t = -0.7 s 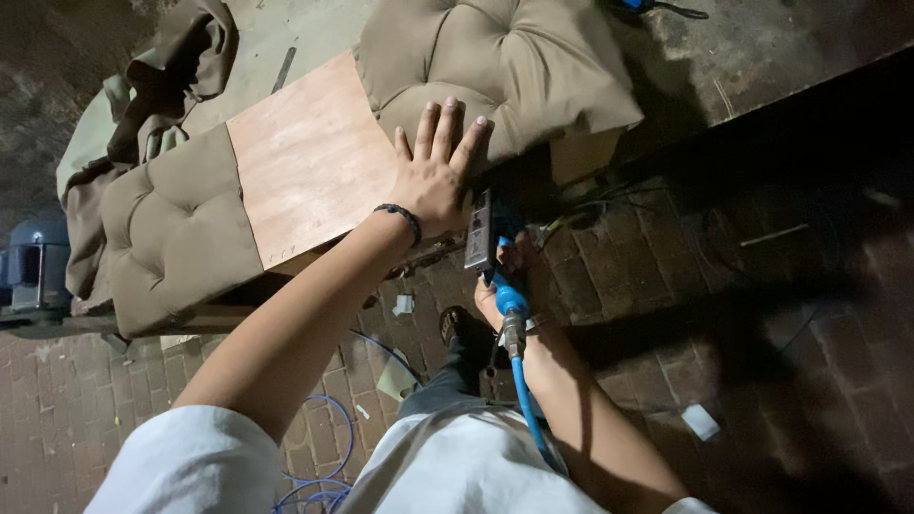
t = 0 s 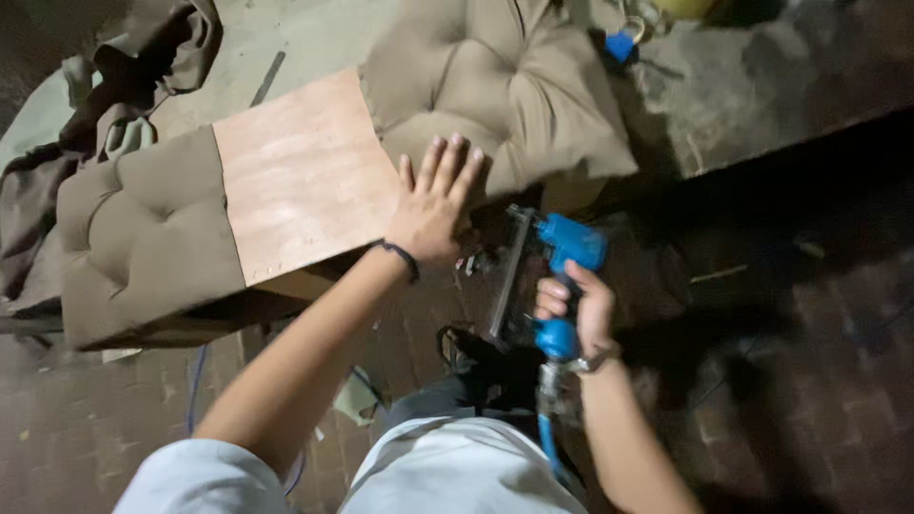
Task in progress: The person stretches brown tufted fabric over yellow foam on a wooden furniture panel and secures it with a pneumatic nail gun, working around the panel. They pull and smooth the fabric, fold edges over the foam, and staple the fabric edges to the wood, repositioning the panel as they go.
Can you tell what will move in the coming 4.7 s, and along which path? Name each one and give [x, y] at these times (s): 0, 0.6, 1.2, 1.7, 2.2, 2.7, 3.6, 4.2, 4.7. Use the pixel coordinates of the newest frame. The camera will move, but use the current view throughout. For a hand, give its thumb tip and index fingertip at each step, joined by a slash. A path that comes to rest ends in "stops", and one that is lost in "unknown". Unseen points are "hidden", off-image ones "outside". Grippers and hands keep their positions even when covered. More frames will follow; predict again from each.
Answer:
blue pneumatic nail gun: [554, 274] [590, 82] outside [364, 51] [305, 93] [282, 112] [277, 133] [284, 176] [279, 192]
left hand: [472, 236]/[476, 148] [566, 192]/[533, 116] [579, 68]/[570, 23] [436, 150]/[363, 155] [410, 146]/[346, 173] [385, 154]/[335, 170] [379, 205]/[331, 198] [377, 225]/[346, 219] [396, 265]/[393, 264]
right hand: [572, 260]/[554, 278] [614, 143]/[601, 50] outside [396, 28]/[362, 92] [339, 65]/[320, 110] [304, 88]/[297, 79] [297, 121]/[299, 129] [304, 150]/[298, 148] [296, 173]/[294, 171]

